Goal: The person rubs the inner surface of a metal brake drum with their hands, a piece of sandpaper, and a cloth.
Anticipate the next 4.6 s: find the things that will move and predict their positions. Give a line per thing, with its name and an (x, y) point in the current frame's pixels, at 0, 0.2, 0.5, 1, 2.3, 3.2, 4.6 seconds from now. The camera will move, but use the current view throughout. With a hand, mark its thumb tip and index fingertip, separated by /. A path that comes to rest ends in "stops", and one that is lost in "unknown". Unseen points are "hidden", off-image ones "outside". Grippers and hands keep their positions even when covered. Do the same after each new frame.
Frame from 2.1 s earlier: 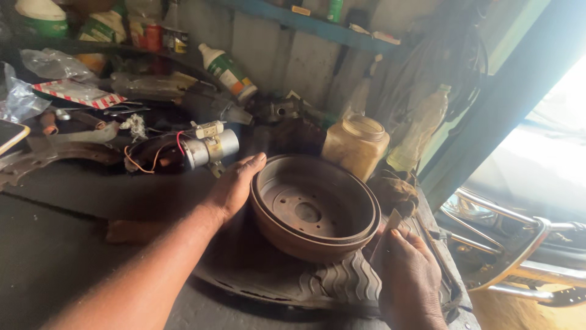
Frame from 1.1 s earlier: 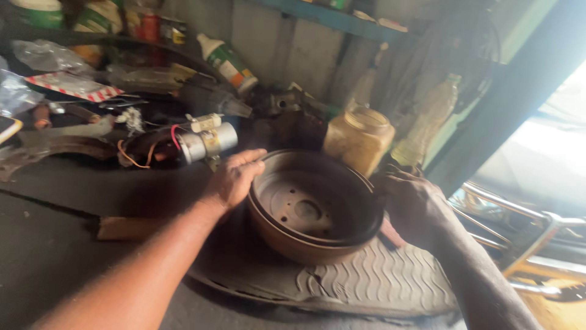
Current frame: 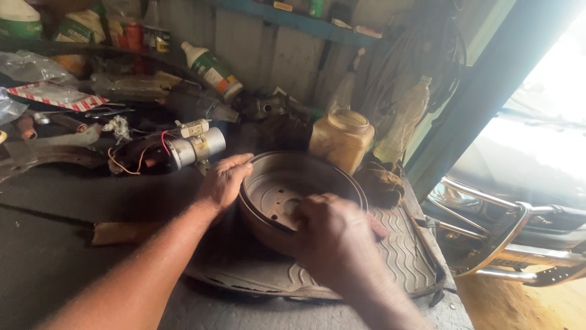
small reddish-brown sandpaper piece: (376, 226) (374, 227) (371, 227) (367, 227) (359, 233) hidden (371, 212)
left hand: (249, 164)/(252, 155) (246, 165)/(249, 156) (238, 158)/(245, 159) (229, 152)/(242, 155) (208, 146)/(225, 146) (208, 143)/(225, 144) (228, 150)/(242, 153)
right hand: (309, 220)/(308, 217) (344, 215)/(342, 217) (348, 180)/(348, 174) (320, 154)/(328, 158) (297, 188)/(288, 182) (304, 236)/(288, 233) (402, 202)/(393, 201)

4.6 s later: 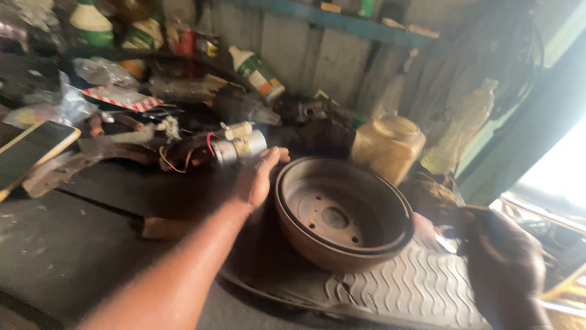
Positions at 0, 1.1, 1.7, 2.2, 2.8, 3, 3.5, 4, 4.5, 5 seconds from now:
small reddish-brown sandpaper piece: (425, 228) (424, 243) (317, 234) (282, 218) (269, 181) (269, 168) hidden hidden hidden hidden
rusty metal brake drum: (343, 214) (343, 215) (339, 212) (338, 212) (337, 208) (339, 205) (336, 210) (335, 210) (333, 203) (340, 212)
left hand: (273, 152)/(286, 156) (278, 153)/(289, 156) (275, 152)/(288, 155) (254, 137)/(288, 152) (240, 136)/(283, 152) (238, 136)/(280, 151) (239, 137)/(277, 152) (242, 135)/(278, 151) (242, 135)/(281, 149) (292, 169)/(286, 152)
right hand: (464, 221)/(451, 218) (437, 216)/(420, 214) (331, 285)/(323, 236) (291, 293)/(283, 212) (276, 264)/(275, 192) (272, 228)/(272, 173) (289, 195)/(293, 157) (296, 183)/(299, 152) (294, 194)/(292, 158) (328, 193)/(343, 155)

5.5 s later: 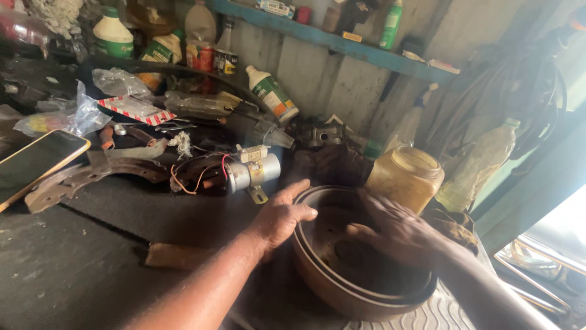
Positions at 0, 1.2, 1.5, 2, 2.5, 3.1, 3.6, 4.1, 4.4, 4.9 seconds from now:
small reddish-brown sandpaper piece: hidden hidden hidden (417, 219) (419, 225) (412, 223) (426, 244) (431, 272) (424, 265) (424, 298)
rusty metal brake drum: (363, 252) (369, 251) (366, 255) (362, 256) (359, 255) (354, 258) (351, 252) (354, 254) (354, 257) (358, 260)
left hand: (310, 211)/(306, 183) (313, 214)/(317, 187) (314, 213)/(319, 186) (308, 215)/(314, 189) (311, 212)/(316, 187) (310, 217)/(316, 193) (305, 215)/(312, 191) stops
right hand: (354, 228)/(366, 186) (409, 207)/(425, 208) (412, 211)/(424, 206) (420, 220)/(415, 214) (421, 221)/(418, 222) (409, 217)/(405, 227) (429, 236)/(422, 241) (435, 263)/(439, 268) (427, 261)/(436, 267) (433, 291)/(448, 301)

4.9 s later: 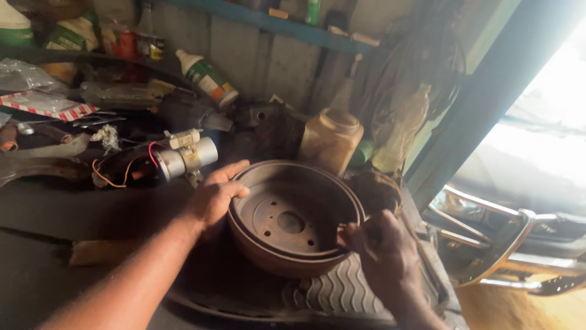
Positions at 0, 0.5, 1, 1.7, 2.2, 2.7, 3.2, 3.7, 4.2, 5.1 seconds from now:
small reddish-brown sandpaper piece: (346, 236) (354, 220) (316, 246) (301, 245) (322, 243) (296, 256) (216, 250) (229, 239) (221, 225) (209, 204)
left hand: (241, 187)/(245, 162) (241, 186)/(246, 162) (246, 185)/(251, 161) (245, 185)/(250, 160) (236, 185)/(240, 162) (244, 183)/(248, 161) (239, 181)/(244, 162) (234, 181)/(239, 162) (233, 179)/(239, 161) (200, 146)/(243, 161)
right hand: (351, 228)/(366, 235) (356, 213)/(370, 219) (326, 237)/(341, 234) (313, 240)/(326, 232) (323, 240)/(339, 237) (304, 253)/(301, 246) (215, 321)/(224, 234) (239, 319)/(246, 226) (232, 313)/(230, 218) (209, 285)/(218, 191)

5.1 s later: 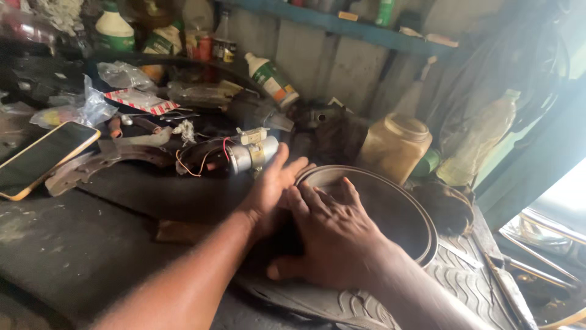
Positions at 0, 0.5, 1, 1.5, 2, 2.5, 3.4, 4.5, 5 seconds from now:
small reddish-brown sandpaper piece: (287, 200) (285, 219) (358, 187) (309, 150) (309, 204) (307, 173) (305, 172) (337, 170) (419, 193)
left hand: (281, 144)/(313, 163) (277, 142)/(310, 160) (328, 153)/(338, 151) (307, 135)/(305, 134) (311, 198)/(313, 197) (317, 174)/(308, 165) (315, 174)/(313, 171) (345, 171)/(339, 169) (417, 193)/(411, 188)
right hand: (280, 278)/(295, 189) (297, 243)/(296, 208) (375, 183)/(372, 177) (408, 176)/(412, 166) (429, 191)/(430, 190) (421, 202)/(416, 198) (426, 201)/(421, 199) (425, 202)/(417, 201) (439, 196)/(425, 195)

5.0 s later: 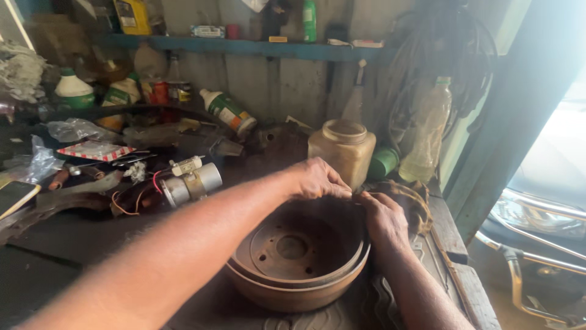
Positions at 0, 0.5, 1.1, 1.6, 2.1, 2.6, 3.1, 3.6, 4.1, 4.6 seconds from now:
small reddish-brown sandpaper piece: (353, 196) (364, 214) (362, 244) (359, 280) (362, 290) (359, 282) (374, 275) (317, 305) (226, 280) (203, 245)
rusty metal brake drum: (297, 249) (291, 245) (293, 245) (283, 244) (284, 244) (283, 240) (283, 239) (283, 233) (297, 238) (298, 238)
left hand: (348, 197)/(347, 193) (362, 213)/(364, 207) (362, 222)/(366, 211) (354, 269)/(359, 261) (363, 287)/(358, 283) (354, 305)/(362, 280) (372, 294)/(377, 261) (309, 325)/(320, 288) (217, 292)/(229, 258) (197, 255)/(208, 230)
right hand: (362, 196)/(355, 197) (379, 191)/(379, 191) (379, 193)/(381, 189) (376, 191)/(380, 189) (367, 193)/(374, 189) (368, 189)/(378, 183) (368, 186)/(376, 185) (353, 187)/(364, 188) (350, 194)/(351, 192) (352, 193)/(354, 191)

